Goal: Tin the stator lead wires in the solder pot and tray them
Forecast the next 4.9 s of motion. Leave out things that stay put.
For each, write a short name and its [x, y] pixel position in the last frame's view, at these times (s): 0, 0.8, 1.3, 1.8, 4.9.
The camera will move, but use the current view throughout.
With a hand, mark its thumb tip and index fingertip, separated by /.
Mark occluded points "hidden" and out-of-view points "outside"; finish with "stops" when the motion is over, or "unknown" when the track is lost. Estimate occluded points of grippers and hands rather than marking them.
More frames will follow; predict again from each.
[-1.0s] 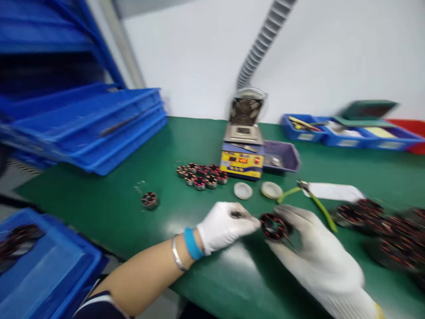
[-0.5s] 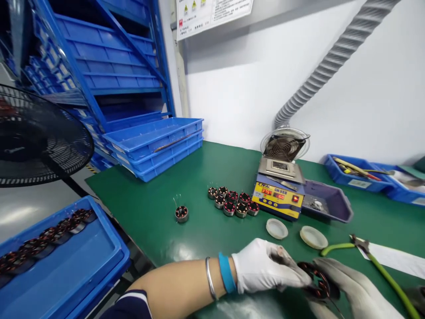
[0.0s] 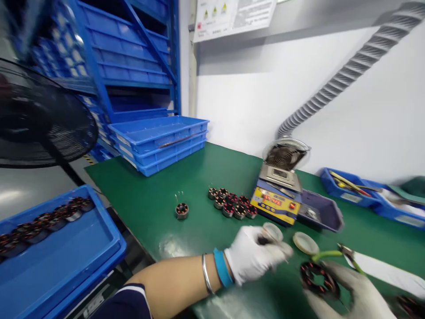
black stator with copper windings: [319, 279] [304, 252] [303, 239] [302, 225] [274, 263]
left hand: [270, 250]/[259, 252] outside/[269, 318] unknown
right hand: [284, 274]/[294, 260] [268, 242]/[267, 227] unknown

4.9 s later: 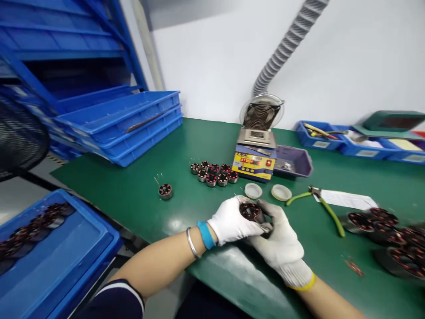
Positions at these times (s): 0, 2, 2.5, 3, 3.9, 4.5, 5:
black stator with copper windings: [252, 214] [92, 203] [78, 204] [66, 229] stops
black stator with copper windings: [165, 191] [96, 196] [80, 199] [77, 219] stops
shallow blue plastic tray: [46, 253] [46, 253] [46, 253] outside outside outside hidden
left hand: [253, 232]/[238, 207] [76, 210]/[74, 206] [59, 212]/[52, 213] [68, 241]/[54, 254] [86, 276]/[64, 291] [119, 279]/[110, 289] unknown
right hand: [230, 225]/[237, 202] [217, 232]/[218, 212] unknown

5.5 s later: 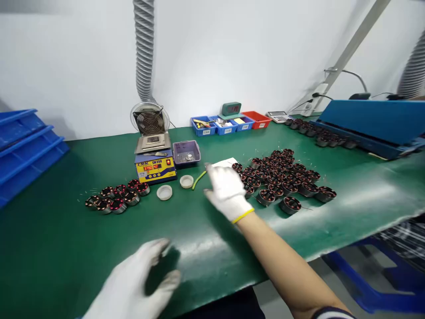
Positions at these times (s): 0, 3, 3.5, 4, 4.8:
black stator with copper windings: hidden hidden hidden [160, 203] [181, 210]

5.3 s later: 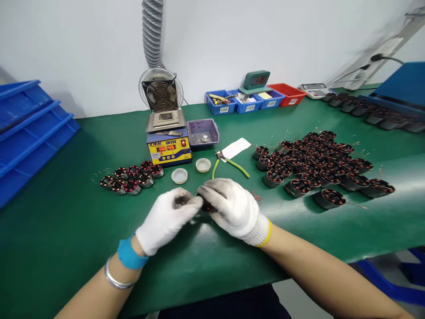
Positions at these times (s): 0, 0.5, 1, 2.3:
black stator with copper windings: [207, 204] [208, 200] [209, 195] [185, 157]
left hand: [172, 197]/[165, 205] [169, 200]/[163, 211] [173, 193]/[172, 197] [197, 211]/[191, 216]
right hand: [195, 204]/[179, 189] [193, 202]/[177, 184] [194, 204]/[182, 178] [167, 166]/[165, 163]

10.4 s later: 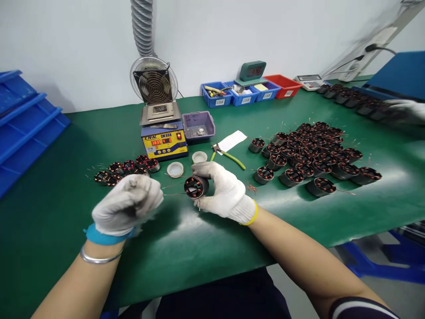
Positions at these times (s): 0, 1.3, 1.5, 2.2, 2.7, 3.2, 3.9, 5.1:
black stator with copper windings: [196, 187] [199, 159] [196, 161] [187, 155] [169, 85] [165, 72] [188, 109] [65, 235]
left hand: [138, 185]/[119, 202] [179, 209]/[175, 207] [180, 200]/[177, 200] [184, 197]/[174, 203] [185, 198]/[184, 191] [183, 193]/[184, 187] [180, 182]/[177, 170] unknown
right hand: [177, 197]/[173, 171] [173, 173]/[172, 150] [171, 175]/[169, 157] [162, 163]/[162, 161] [149, 100]/[144, 94] [140, 89]/[148, 85] [154, 117]/[162, 105] [247, 179]/[240, 167]

